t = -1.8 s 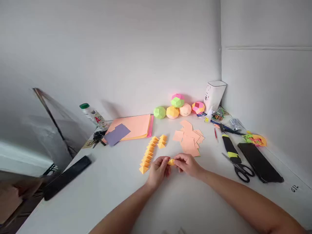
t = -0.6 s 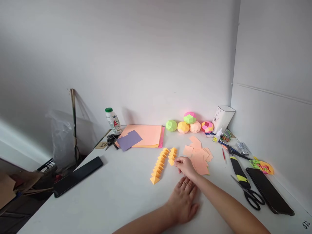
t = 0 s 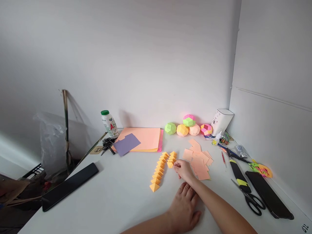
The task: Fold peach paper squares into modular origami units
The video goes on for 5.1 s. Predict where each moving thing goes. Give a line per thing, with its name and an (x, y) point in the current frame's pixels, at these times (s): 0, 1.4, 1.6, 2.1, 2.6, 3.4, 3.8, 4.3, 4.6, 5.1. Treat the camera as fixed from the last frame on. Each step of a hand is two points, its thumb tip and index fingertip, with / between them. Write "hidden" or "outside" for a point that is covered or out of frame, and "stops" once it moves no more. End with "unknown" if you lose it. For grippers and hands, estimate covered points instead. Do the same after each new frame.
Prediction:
peach paper square: hidden (196, 167) (202, 168) (188, 181) (186, 180) (187, 186) (185, 188) (184, 181) stops
left hand: (202, 216)/(204, 191) (197, 215)/(201, 197) (196, 198)/(199, 196) (189, 179)/(187, 185) (180, 175)/(179, 182) (183, 176)/(180, 183) (182, 176)/(178, 183) (186, 179)/(184, 185) (182, 176)/(189, 186) (188, 182)/(189, 187)
right hand: (174, 167)/(174, 168) (198, 168)/(194, 164) (200, 167)/(197, 163) (194, 174)/(188, 174) (189, 183)/(185, 179) (194, 183)/(189, 178) (193, 192)/(185, 187) (189, 183)/(189, 187) (189, 182)/(193, 188) (188, 180)/(188, 176)

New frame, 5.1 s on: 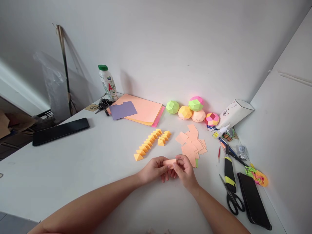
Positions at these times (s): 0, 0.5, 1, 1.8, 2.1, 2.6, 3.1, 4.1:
left hand: (173, 164)/(172, 170) (173, 165)/(173, 169) (173, 166)/(172, 169) (173, 166)/(169, 169) (173, 166)/(170, 170) (174, 168)/(169, 171) (174, 169)/(167, 175) (172, 165)/(169, 160)
right hand: (174, 163)/(175, 159) (173, 163)/(174, 168) (174, 163)/(174, 168) (174, 162)/(174, 167) (174, 163)/(174, 167) (175, 162)/(174, 168) (178, 161)/(177, 171) (175, 168)/(176, 171)

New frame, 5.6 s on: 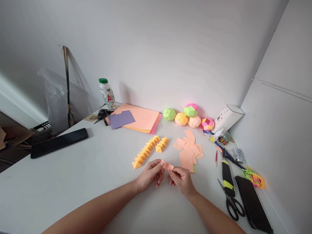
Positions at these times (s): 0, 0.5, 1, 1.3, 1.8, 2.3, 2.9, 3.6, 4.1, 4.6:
left hand: (164, 162)/(165, 170) (164, 163)/(166, 169) (165, 166)/(166, 169) (166, 165)/(167, 170) (166, 166)/(166, 171) (167, 167)/(167, 170) (169, 172)/(168, 168) (168, 168)/(169, 171) (165, 161)/(164, 171) (167, 164)/(166, 174)
right hand: (170, 171)/(171, 180) (170, 171)/(169, 179) (169, 170)/(167, 175) (169, 170)/(166, 174) (169, 170)/(166, 173) (169, 173)/(166, 170) (170, 172)/(167, 169) (172, 169)/(170, 172) (172, 174)/(169, 170) (170, 172)/(168, 174)

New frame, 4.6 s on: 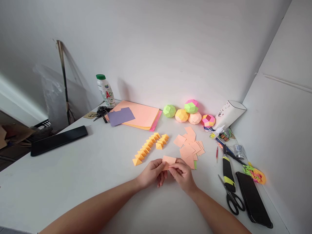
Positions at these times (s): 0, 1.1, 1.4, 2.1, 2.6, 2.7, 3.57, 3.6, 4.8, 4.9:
left hand: (168, 161)/(167, 170) (171, 167)/(167, 172) (172, 168)/(167, 172) (171, 167)/(168, 173) (171, 166)/(168, 171) (170, 165)/(169, 170) (170, 168)/(167, 173) stops
right hand: (171, 168)/(169, 170) (173, 165)/(173, 168) (173, 166)/(172, 169) (173, 165)/(173, 169) (174, 164)/(175, 163) (173, 165)/(174, 164) (170, 170)/(172, 175) (170, 170)/(172, 175) (173, 168)/(176, 172) (174, 167)/(177, 172)

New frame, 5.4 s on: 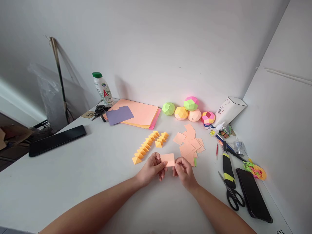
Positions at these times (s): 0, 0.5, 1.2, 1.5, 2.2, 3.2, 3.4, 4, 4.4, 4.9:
peach paper square: (168, 160) (170, 161) (171, 169) (169, 170) (168, 168) (169, 167) (169, 168) stops
left hand: (168, 161)/(159, 160) (167, 159)/(166, 160) (170, 167)/(163, 166) (169, 167)/(171, 163) (169, 169)/(175, 162) (169, 166)/(175, 165) (169, 166)/(174, 168) (169, 166)/(173, 170) (170, 166)/(171, 172) (170, 165)/(170, 170)
right hand: (175, 164)/(178, 169) (173, 163)/(172, 165) (173, 164)/(177, 171) (172, 165)/(176, 172) (171, 166)/(176, 172) (171, 165)/(173, 164) (172, 165)/(173, 165) (172, 164)/(172, 166) stops

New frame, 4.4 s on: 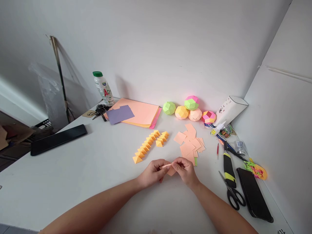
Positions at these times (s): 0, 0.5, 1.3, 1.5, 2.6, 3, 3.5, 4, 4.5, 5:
left hand: (171, 166)/(172, 171) (171, 165)/(170, 170) (172, 164)/(167, 168) (172, 164)/(166, 167) (170, 165)/(167, 167) (170, 166)/(166, 168) (166, 162)/(163, 165) (170, 169)/(165, 171) (168, 164)/(163, 166) (164, 156)/(161, 162)

